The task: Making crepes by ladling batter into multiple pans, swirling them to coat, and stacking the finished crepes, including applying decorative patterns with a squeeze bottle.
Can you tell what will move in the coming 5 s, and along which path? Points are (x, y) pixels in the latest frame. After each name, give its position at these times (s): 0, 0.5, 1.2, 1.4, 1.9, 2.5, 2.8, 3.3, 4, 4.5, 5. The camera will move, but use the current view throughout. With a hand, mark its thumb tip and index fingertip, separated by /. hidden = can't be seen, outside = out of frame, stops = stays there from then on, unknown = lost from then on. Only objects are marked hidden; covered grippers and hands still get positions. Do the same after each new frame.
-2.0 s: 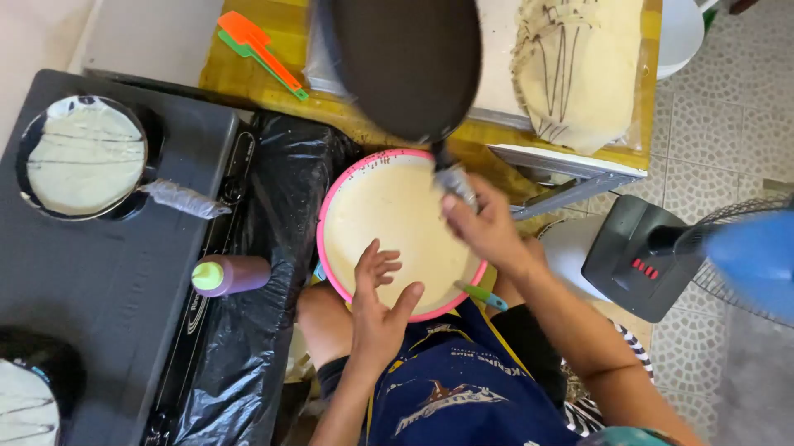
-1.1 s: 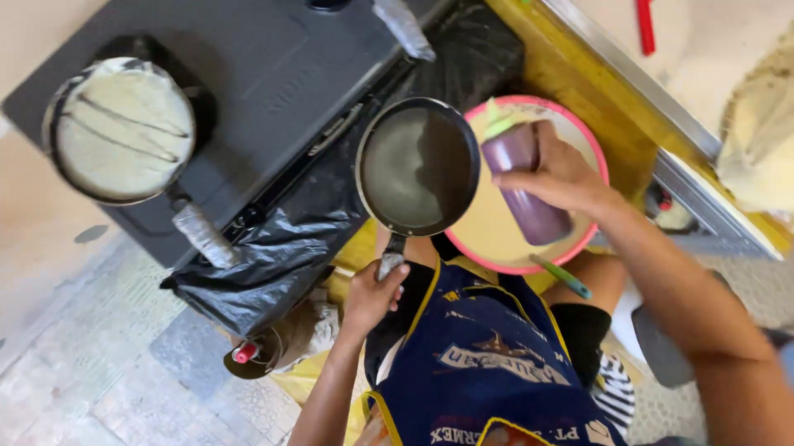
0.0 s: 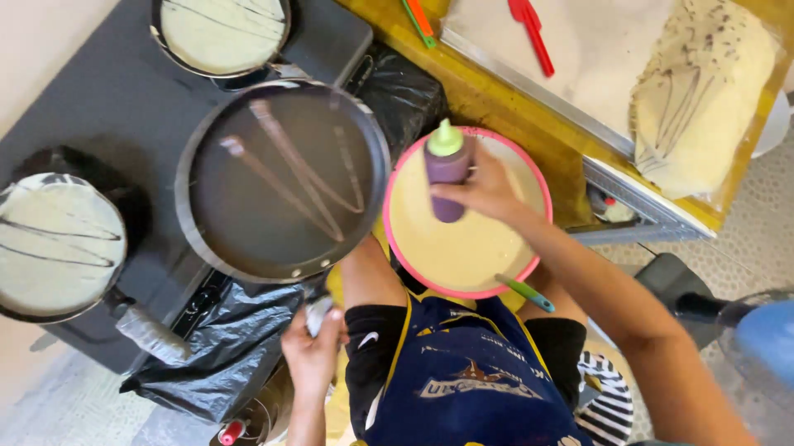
black crepe pan with wrapped handle: (283, 181) (360, 203) (469, 214) (456, 201) (473, 190) (452, 156) (524, 176) (553, 223) (566, 198) (558, 196) (558, 211)
squeeze bottle with green cap: (448, 173) (318, 184) stops
ladle with green handle: (516, 287) (538, 265) (575, 226) (560, 235) (530, 204) (541, 191) (542, 201) (559, 204) (567, 203) (603, 196) (534, 263)
left hand: (334, 311)/(337, 311) (371, 323)/(353, 329) (405, 275)/(380, 273) (395, 261)/(370, 258) (416, 237)/(408, 256) (439, 250)/(442, 257) (459, 229)/(459, 247) (471, 277)/(456, 284) (490, 292)/(480, 297) (471, 277)/(461, 286) (417, 262)/(404, 245)
right hand: (433, 191)/(454, 138) (428, 246)/(437, 221) (628, 252)/(630, 253) (621, 267)/(620, 250) (590, 257)/(586, 229) (628, 256)/(611, 226) (606, 262)/(602, 235) (601, 264)/(607, 241) (641, 267)/(631, 241) (656, 271)/(665, 239) (564, 293)/(556, 280)

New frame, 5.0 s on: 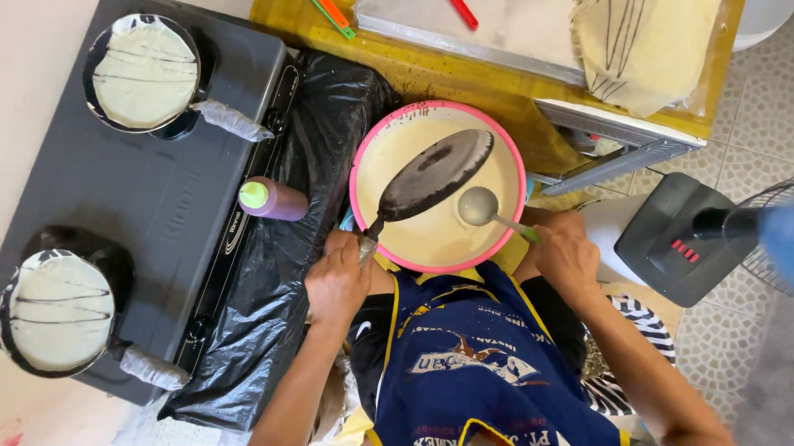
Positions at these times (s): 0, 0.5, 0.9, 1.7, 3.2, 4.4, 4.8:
black crepe pan with wrapped handle: (435, 175) (430, 178) (416, 157) (171, 69) (160, 93) stops
black crepe pan with wrapped handle: (143, 73) (143, 73) (143, 73) outside (475, 4) (443, 198) (476, 196)
squeeze bottle with green cap: (273, 199) (273, 199) (273, 199) (273, 199) (273, 199) (507, 200) (568, 214)
ladle with green handle: (504, 222) (501, 240) (505, 242) (512, 247) stops
crepe with chocolate zigzag: (145, 73) (145, 73) (145, 73) outside (642, 43) stops
left hand: (371, 250)/(354, 237) (368, 250)/(355, 238) (395, 243)/(385, 247) (229, 103)/(248, 113) (501, 186)/(468, 142) (426, 283)/(420, 298) (455, 280)/(445, 296)
right hand: (541, 245)/(534, 233) (524, 265)/(515, 244) (435, 219)/(444, 222) (393, 62)/(365, 58) (521, 165)/(519, 173) (481, 230)/(495, 180) (528, 233)/(552, 188)

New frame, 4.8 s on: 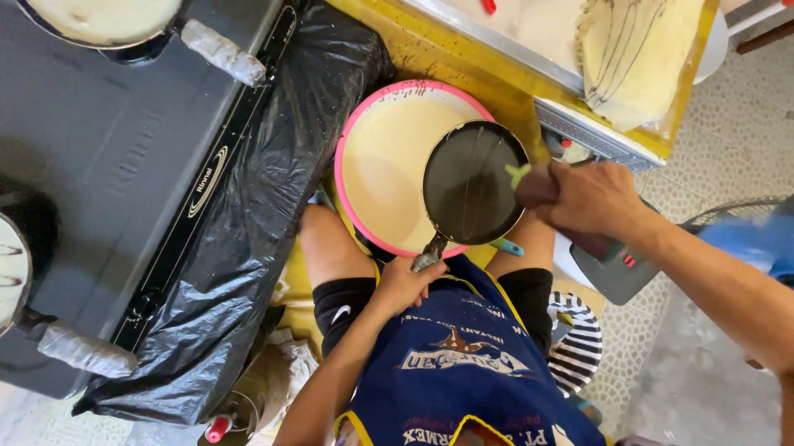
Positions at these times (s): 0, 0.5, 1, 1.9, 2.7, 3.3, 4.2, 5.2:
black crepe pan with wrapped handle: (476, 182) (174, 128) (243, 132) (601, 296) (607, 332) (396, 134) (389, 170) (373, 131)
squeeze bottle with green cap: (564, 208) (394, 108) (339, 123) (250, 147) stops
ladle with green handle: (505, 245) (505, 245) (505, 245) (505, 245) (505, 245) (505, 245) (510, 183) (488, 128)
red spatula: (489, 6) (489, 6) (489, 6) (632, 334) (618, 364) (568, 43) (526, 12) (526, 12)
left hand: (443, 264)/(430, 281) (292, 276)/(296, 297) (303, 272)/(311, 292) (547, 313)/(525, 319) (562, 342)/(539, 343) (402, 259)/(398, 272) (366, 257)/(345, 276) (365, 213)/(369, 235)
right hand: (529, 223)/(550, 182) (377, 130)/(385, 94) (405, 14)/(405, 11) (610, 354)/(612, 351) (582, 371)/(580, 370) (537, 103)/(543, 77) (540, 205)/(541, 197) (559, 184)/(554, 157)

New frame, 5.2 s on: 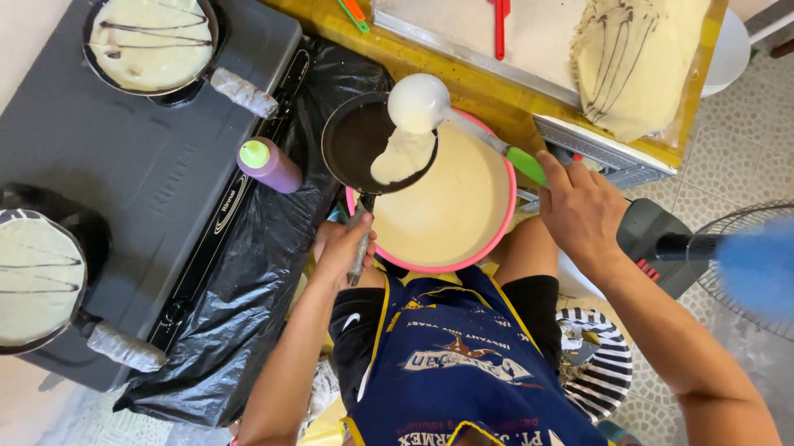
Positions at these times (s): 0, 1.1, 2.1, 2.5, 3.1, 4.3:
black crepe pan with wrapped handle: (378, 144) (475, 190) (504, 175) (427, 173) (434, 181) (120, 164)
black crepe pan with wrapped handle: (32, 281) (32, 281) (32, 281) (32, 281) (32, 281) outside
ladle with green handle: (478, 134) (496, 185) (517, 160) (528, 191) (485, 246) hidden
crepe with chocolate zigzag: (32, 281) (32, 281) (32, 281) (32, 281) (32, 281) outside
left hand: (370, 218)/(376, 239) (439, 247)/(426, 261) (455, 270)/(447, 283) (389, 255)/(371, 258) (364, 248)/(360, 246) (224, 274)/(245, 281)
right hand: (550, 184)/(541, 158) (554, 234)/(558, 211) (586, 220)/(580, 189) (575, 235)/(572, 212) (507, 275)/(498, 251) (85, 307)/(86, 314)

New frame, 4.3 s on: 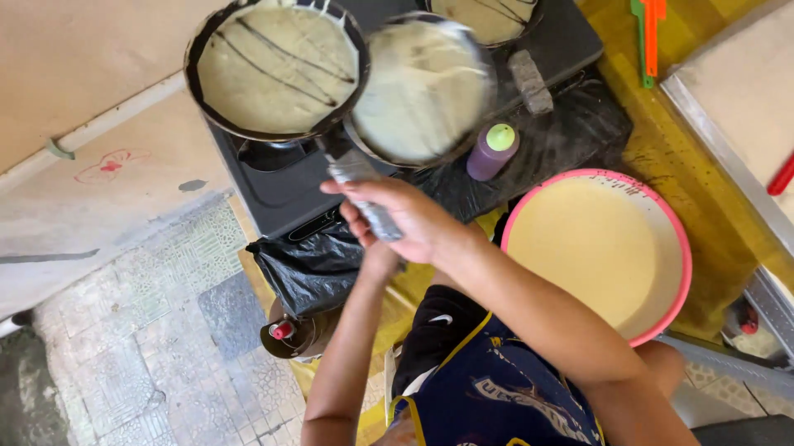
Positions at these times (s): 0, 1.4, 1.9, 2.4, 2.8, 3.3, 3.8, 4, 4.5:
black crepe pan with wrapped handle: (418, 90) (279, 125) stops
black crepe pan with wrapped handle: (278, 68) outside (793, 134) outside outside outside outside outside (359, 123)
crepe with chocolate zigzag: (278, 68) outside outside outside outside outside outside stops
right hand: (347, 189)/(331, 190) outside (738, 297)/(690, 281) outside outside outside outside (731, 268)/(752, 248) (478, 158)/(516, 133)

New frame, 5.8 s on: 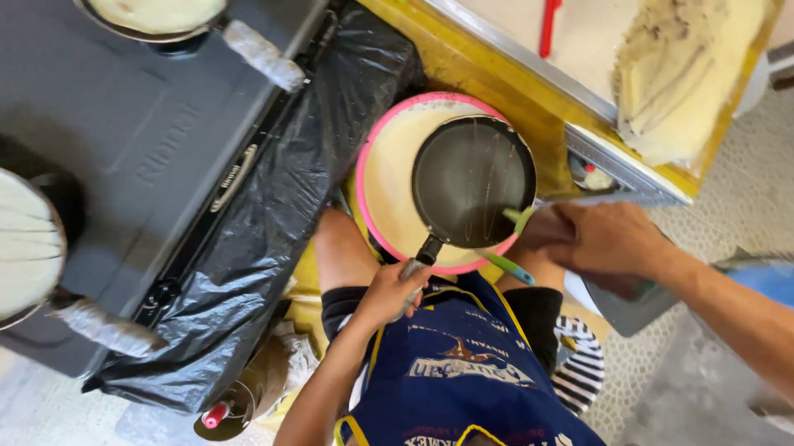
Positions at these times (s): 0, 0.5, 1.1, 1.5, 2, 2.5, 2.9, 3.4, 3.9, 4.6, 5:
black crepe pan with wrapped handle: (473, 182) (39, 212) (419, 177) (434, 165) (446, 152) (423, 143) (456, 121) (510, 193) (525, 184) (477, 195) (472, 174)
squeeze bottle with green cap: (571, 245) (299, 146) (291, 147) stops
ladle with green handle: (499, 261) (498, 250) (498, 236) (569, 202) (532, 188) (542, 147) (537, 191) (560, 189) (607, 178) (518, 249) (490, 252)
left hand: (427, 270)/(422, 287) (248, 346)/(266, 343) (392, 265)/(378, 284) (389, 240)/(360, 245) (403, 214)/(395, 233) (393, 228)/(404, 248) (438, 220)/(443, 239) (463, 257)/(446, 269) (461, 270)/(452, 282) (394, 261)/(379, 247) (405, 250)/(390, 245)
right hand: (539, 245)/(566, 217) (288, 175)/(302, 121) (522, 245)/(516, 241) (610, 225)/(612, 222) (577, 232)/(584, 206) (576, 200)/(582, 176) (586, 243)/(590, 221) (581, 243)/(596, 221) (614, 243)/(633, 219) (538, 269)/(532, 258) (500, 270)/(501, 251)

